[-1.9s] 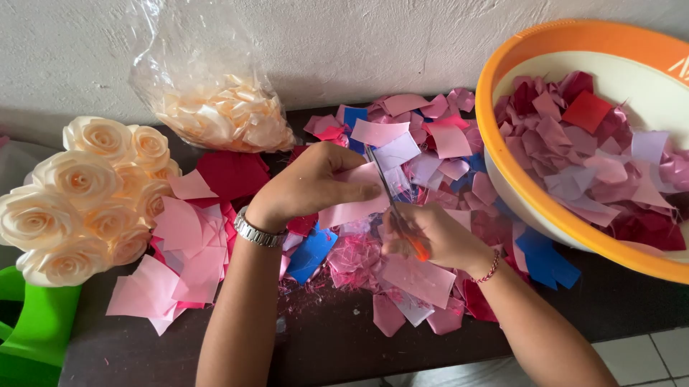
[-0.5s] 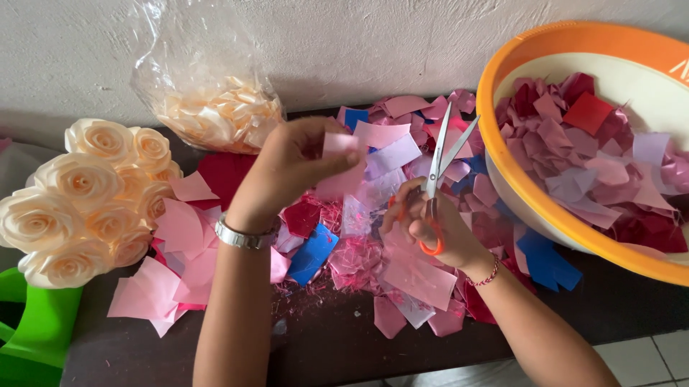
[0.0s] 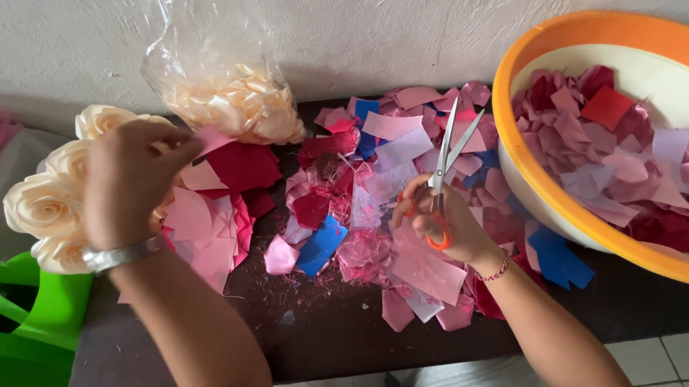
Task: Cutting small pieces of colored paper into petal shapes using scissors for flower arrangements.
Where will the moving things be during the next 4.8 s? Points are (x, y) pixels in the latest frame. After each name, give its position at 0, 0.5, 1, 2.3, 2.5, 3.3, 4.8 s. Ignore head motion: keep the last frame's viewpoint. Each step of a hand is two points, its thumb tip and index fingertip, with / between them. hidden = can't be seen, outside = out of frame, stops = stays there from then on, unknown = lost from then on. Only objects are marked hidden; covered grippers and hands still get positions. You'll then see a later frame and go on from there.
orange-handled scissors: (438, 185) (435, 185) (439, 187) (496, 156) (497, 159) (486, 164) (453, 198)
light pink rectangular piece: (211, 140) (182, 223) stops
light pink rectangular piece: hidden hidden hidden (441, 241) (439, 241) (418, 197) (397, 203)
left hand: (202, 143)/(195, 145) (102, 208)/(162, 186) (265, 174)/(248, 127) (437, 248)/(438, 225) (434, 247)/(434, 230) (408, 185)/(415, 197) (405, 192)/(402, 193)
right hand: (416, 224)/(403, 203) (413, 226)/(401, 201) (404, 220)/(406, 196) (464, 224)/(475, 158) (478, 219)/(471, 160) (478, 219)/(455, 171) (456, 225)/(438, 187)

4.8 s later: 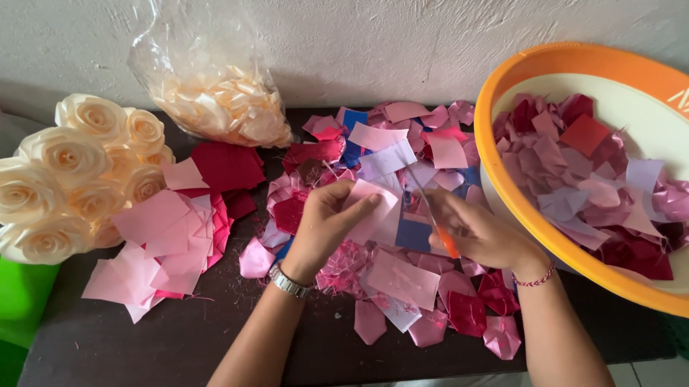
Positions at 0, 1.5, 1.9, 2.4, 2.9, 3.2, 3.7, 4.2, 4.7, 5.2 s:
orange-handled scissors: (430, 211) (414, 223) stops
right hand: (430, 238)/(415, 200) (423, 259)/(406, 225) (424, 258)/(407, 226) (429, 260)/(407, 225) (425, 257)/(402, 227) (429, 256)/(407, 229) (428, 252)/(407, 228) (418, 263)/(404, 225) (413, 269)/(408, 233) (414, 263)/(407, 230)

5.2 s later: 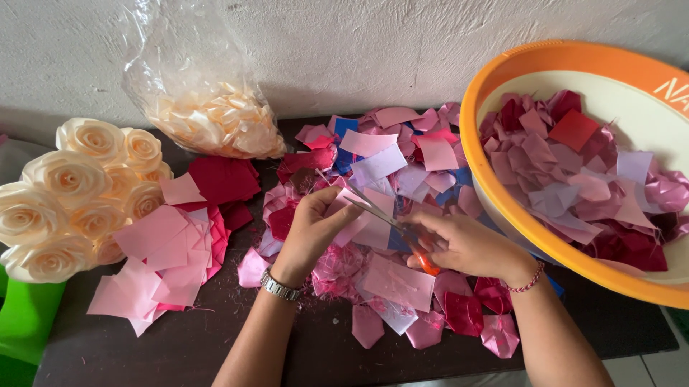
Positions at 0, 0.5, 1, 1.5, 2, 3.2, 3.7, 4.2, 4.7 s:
orange-handled scissors: (401, 228) (400, 228) (400, 228) (403, 227) (420, 210) (475, 187) (422, 204) (442, 188) (419, 204)
light pink rectangular piece: (348, 217) (347, 217) (347, 216) (350, 218) (351, 219) (391, 212) (378, 218) (360, 201) (366, 210)
left hand: (366, 207)/(365, 207) (365, 209)/(366, 209) (367, 208)/(367, 208) (364, 209)/(363, 210) (362, 205)/(356, 194) (401, 223)/(402, 217) (391, 211)/(383, 206) (375, 207)/(386, 196) (374, 225)/(387, 202)
right hand: (405, 265)/(398, 233) (406, 265)/(398, 235) (413, 259)/(402, 239) (414, 255)/(399, 232) (407, 243)/(405, 215) (417, 210)/(436, 180) (393, 243)/(408, 205) (407, 216)/(421, 180) (413, 220)/(408, 193)

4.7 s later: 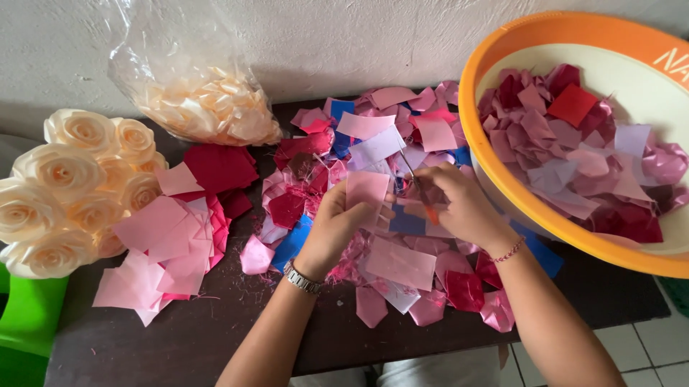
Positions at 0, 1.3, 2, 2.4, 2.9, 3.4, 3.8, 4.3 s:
orange-handled scissors: (419, 187) (417, 199) (416, 209) (418, 210) (418, 210) (418, 210) (424, 196) (436, 174)
light pink rectangular piece: (366, 196) (349, 188) (343, 188) (345, 188) (346, 189) (347, 189) (347, 189) (337, 188)
left hand: (375, 211)/(387, 186) (369, 187)/(339, 131) (364, 189)/(339, 135) (364, 190)/(343, 138) (366, 190)/(345, 138) (367, 191)/(346, 139) (368, 190)/(347, 140) (349, 176)/(348, 153)
right hand: (413, 204)/(408, 177) (427, 244)/(418, 202) (434, 252)/(421, 218) (432, 249)/(420, 219) (429, 250)/(419, 221) (427, 248)/(415, 219) (429, 233)/(419, 209) (427, 200)/(428, 189)

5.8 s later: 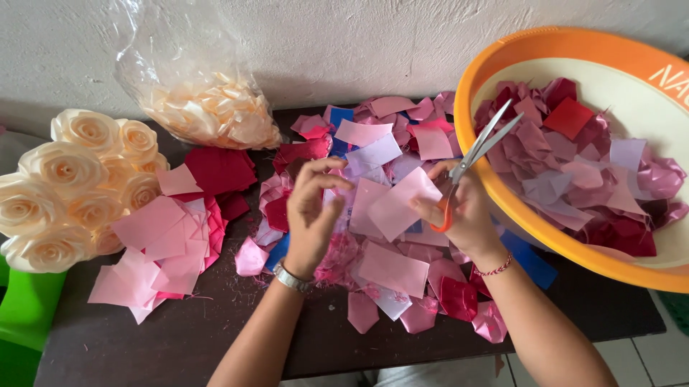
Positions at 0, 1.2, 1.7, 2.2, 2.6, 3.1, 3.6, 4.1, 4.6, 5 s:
orange-handled scissors: (458, 172) (468, 169) (467, 170) (462, 178) (466, 175) (452, 168) (445, 167) (403, 201) (401, 212) (400, 212)
light pink rectangular piece: (404, 203) (398, 209) (390, 212) (387, 220) (381, 195) (352, 180) (329, 202) (333, 209) (344, 222) (344, 227)
left hand: (345, 204)/(356, 190) (384, 208)/(390, 204) (327, 185)/(330, 163) (386, 222)/(383, 179) (352, 195)/(343, 160) (320, 179)/(311, 145) (336, 189)/(305, 137) (353, 196)/(338, 160) (368, 207)/(365, 195) (371, 214)/(365, 201)
right hand: (413, 201)/(431, 175) (409, 195)/(434, 175) (409, 202)/(433, 176) (406, 211)/(429, 184) (410, 200)/(435, 177) (405, 192)/(423, 171) (413, 190)/(431, 160) (403, 253)/(404, 208) (409, 254)/(410, 218) (412, 251)/(411, 217)

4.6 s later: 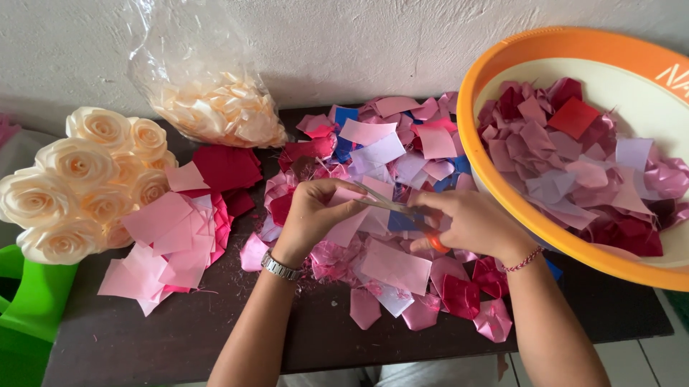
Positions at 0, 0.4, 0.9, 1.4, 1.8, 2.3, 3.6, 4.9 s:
light pink rectangular piece: (347, 218) (347, 223) (348, 224) (348, 225) (349, 224) (349, 225) (349, 226) (351, 233)
left hand: (370, 203)/(367, 191) (374, 210)/(368, 198) (372, 211)/(361, 198) (370, 212)/(354, 199) (370, 211)/(353, 198) (369, 211)/(352, 198) (373, 210)/(364, 201) (374, 225)/(373, 212)
right hand: (411, 251)/(412, 216) (414, 248)/(413, 215) (413, 247)/(410, 214) (420, 240)/(407, 209) (419, 241)/(407, 210) (421, 239)/(410, 212) (424, 235)/(411, 211) (407, 260)/(399, 214)

